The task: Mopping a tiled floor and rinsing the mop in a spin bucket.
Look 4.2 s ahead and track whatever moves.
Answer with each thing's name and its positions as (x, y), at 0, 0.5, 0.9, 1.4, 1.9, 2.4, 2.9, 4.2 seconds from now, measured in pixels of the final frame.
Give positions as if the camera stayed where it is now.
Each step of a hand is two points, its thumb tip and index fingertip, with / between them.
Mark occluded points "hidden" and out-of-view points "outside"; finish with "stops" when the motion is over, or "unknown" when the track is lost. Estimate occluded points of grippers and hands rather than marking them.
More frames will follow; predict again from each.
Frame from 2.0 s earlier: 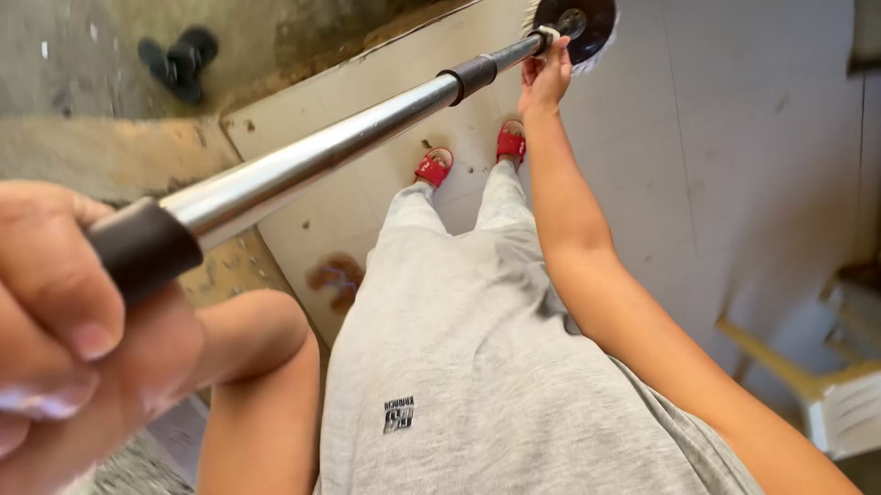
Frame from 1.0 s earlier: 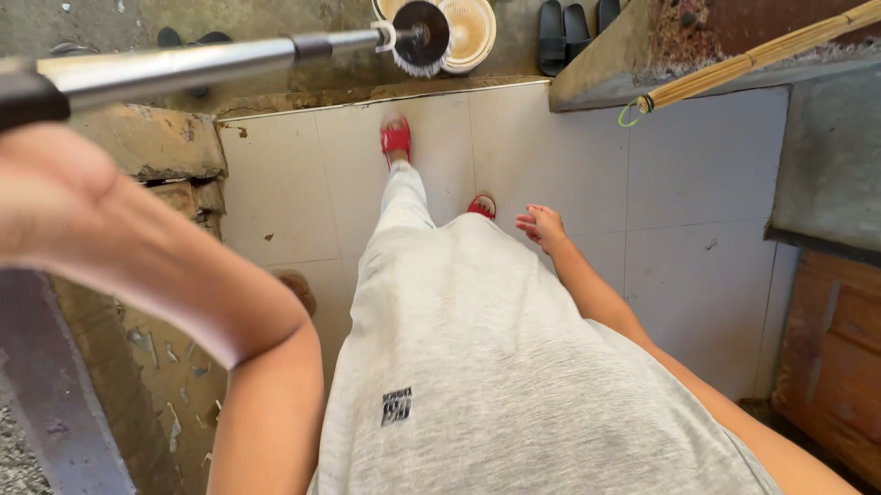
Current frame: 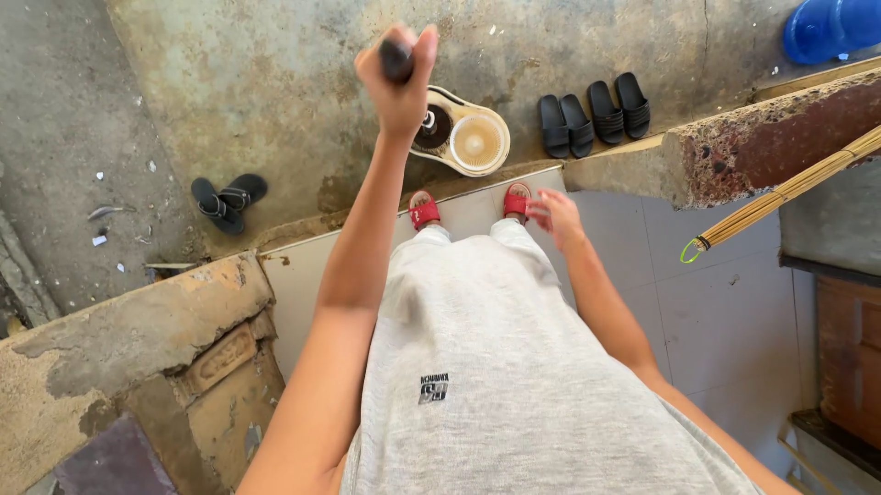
spin mop with metal handle: (410, 94) (433, 67) (414, 67) (409, 64) (409, 77) (417, 78) (417, 69) (381, 19)
left hand: (429, 34)/(417, 69) (485, 12)/(481, 20) (480, 46)/(471, 23) (467, 53)/(444, 17) (466, 71)/(444, 38) (466, 86)/(459, 62) (460, 89)/(452, 74) outside
right hand: (545, 197)/(539, 191) outside (379, 21)/(387, 13) (377, 14)/(384, 0) (386, 35)/(386, 18) (403, 45)/(400, 32) (409, 55)/(410, 45) (576, 207)/(570, 198)

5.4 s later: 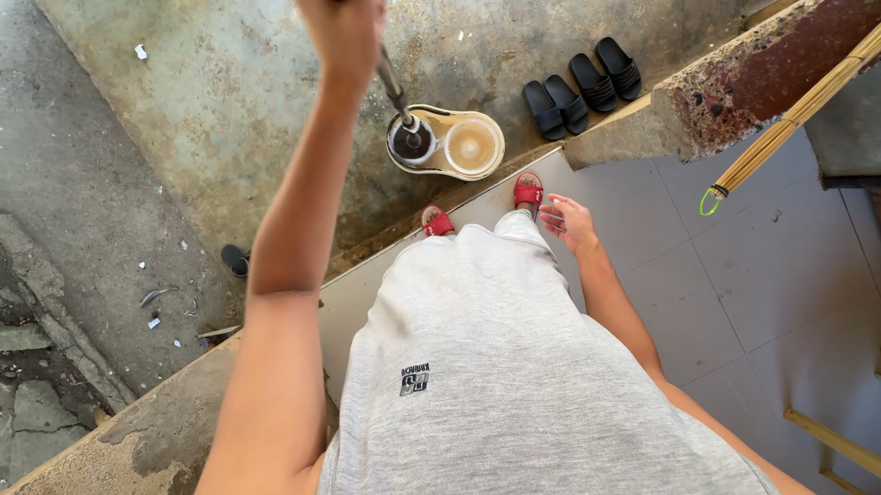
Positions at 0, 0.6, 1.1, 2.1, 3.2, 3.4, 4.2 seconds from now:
spin mop with metal handle: hidden (402, 78) (494, 44) (395, 32) (384, 81) (388, 81) (397, 93)
right hand: (558, 203)/(550, 197) (555, 203)/(547, 198) (558, 197)/(550, 192) outside (368, 11)/(356, 8) (378, 18)/(364, 16) (388, 60)/(380, 60)

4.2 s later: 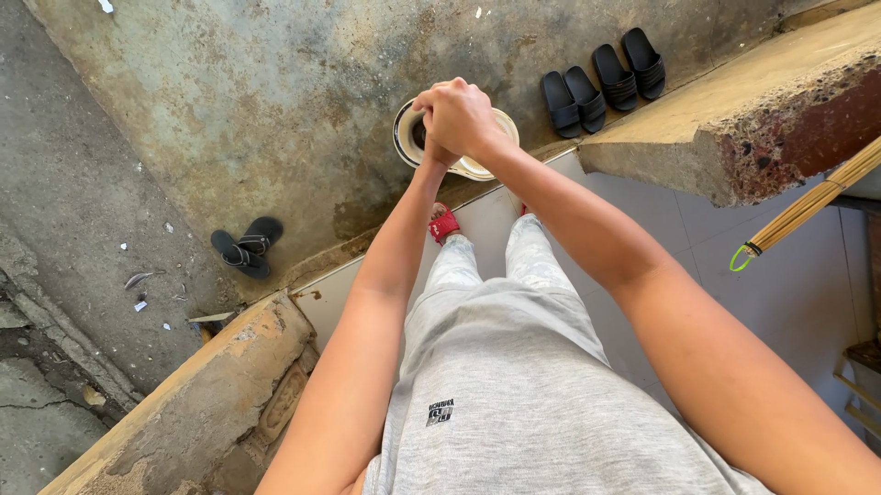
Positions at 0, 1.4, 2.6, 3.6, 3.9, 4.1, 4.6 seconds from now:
spin mop with metal handle: (428, 129) (451, 154) (444, 129) (435, 147) (424, 136) (421, 126) (419, 111)
left hand: (476, 123)/(457, 96) (472, 130)/(467, 139) (463, 130)/(459, 133) (448, 136)/(453, 149) (441, 134)/(450, 141) (442, 133)/(447, 136) (439, 119)/(442, 123)
right hand: (428, 110)/(419, 107) (433, 136)/(442, 155) (431, 121)/(439, 131) (412, 139)/(423, 150) (406, 136)/(417, 147) (405, 132)/(417, 142) (405, 111)/(417, 119)

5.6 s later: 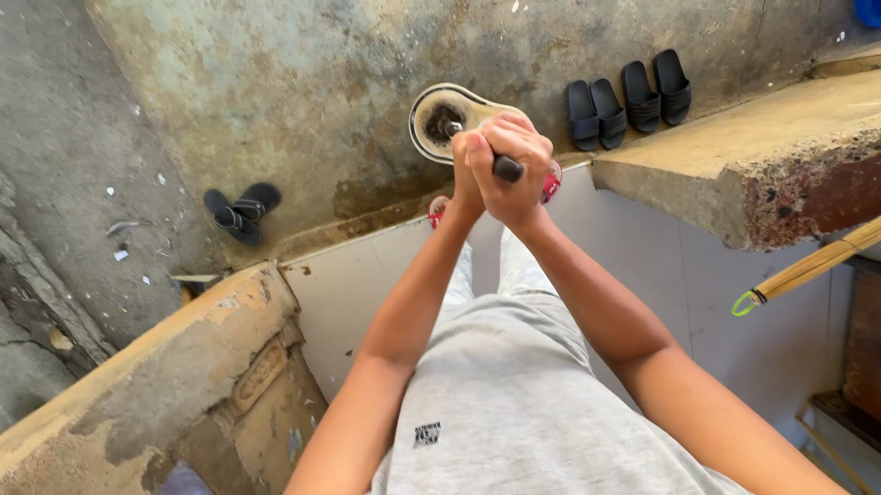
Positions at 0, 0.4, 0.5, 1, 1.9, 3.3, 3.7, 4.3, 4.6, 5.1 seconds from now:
spin mop with metal handle: (471, 143) (468, 125) (469, 118) (466, 109) (478, 141) (456, 104) (481, 139) (476, 138) (475, 123) (465, 108)
left hand: (505, 143)/(497, 152) (506, 131)/(504, 132) (502, 127)/(500, 129) (489, 121)/(487, 127) (512, 131)/(502, 143) (460, 114)/(467, 127) (460, 119)/(478, 129) (475, 137)/(478, 149) (475, 131)/(480, 145) (467, 125)/(469, 134)
right hand: (475, 133)/(481, 158) (472, 118)/(475, 136) (471, 112)/(473, 129) (465, 106)/(472, 120) (471, 117)/(476, 144) (444, 99)/(450, 109) (453, 112)/(480, 136) (462, 131)/(467, 144) (456, 120)/(469, 136) (453, 109)/(465, 123)

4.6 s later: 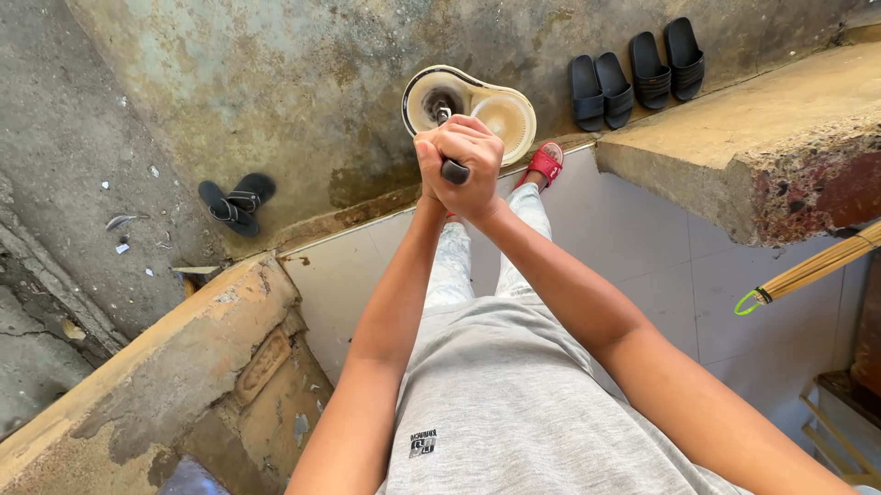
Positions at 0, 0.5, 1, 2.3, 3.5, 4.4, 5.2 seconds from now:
spin mop with metal handle: (447, 135) (443, 109) (437, 120) (426, 445) (681, 461) (759, 357) (692, 240)
left hand: (451, 139)/(459, 152) (449, 124)/(453, 132) (421, 118)/(437, 126) outside (715, 431)/(653, 452) outside/(814, 347) (710, 196)/(691, 204)
right hand: (421, 140)/(436, 157) (424, 118)/(439, 133) (415, 120)/(427, 130) (592, 286)/(587, 276) (749, 307)/(742, 282) outside (765, 232)/(741, 255)

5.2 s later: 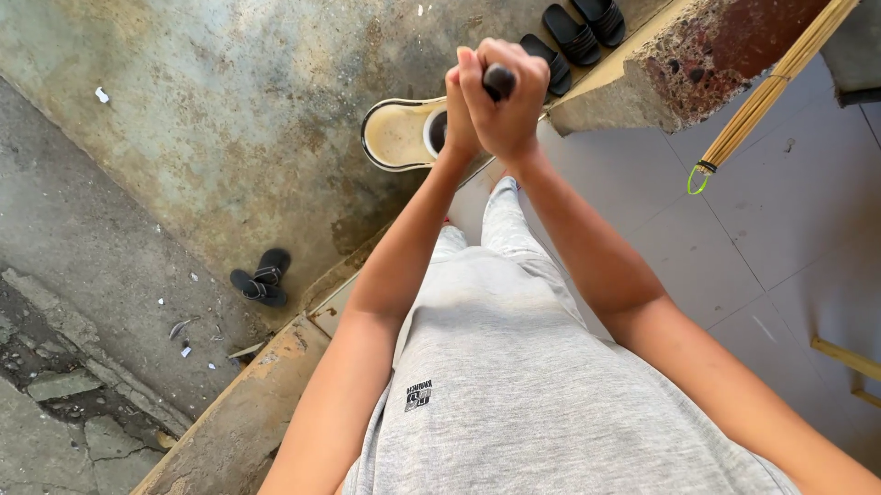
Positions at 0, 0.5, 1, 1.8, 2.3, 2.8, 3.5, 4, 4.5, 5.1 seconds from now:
spin mop with metal handle: (476, 102) (469, 126) (478, 111) (479, 93) (464, 117) (430, 95) (427, 141) (433, 135) (521, 113) (769, 378)
left hand: (494, 69)/(494, 85) (495, 118)/(489, 112) (496, 97)/(495, 104) (522, 94)/(511, 80) (487, 123)/(483, 119) (431, 83)/(423, 107) (411, 86)/(403, 104) (427, 76)/(423, 97) (557, 101)/(523, 116) (834, 373)/(782, 364)
right hand: (463, 55)/(478, 85) (461, 102)/(464, 106) (475, 80)/(477, 98) (466, 59)/(482, 86) (458, 104)/(469, 114) (489, 115)/(485, 117) (438, 130)/(444, 133) (448, 128)/(447, 131) (574, 179)/(572, 175) (646, 334)/(637, 316)

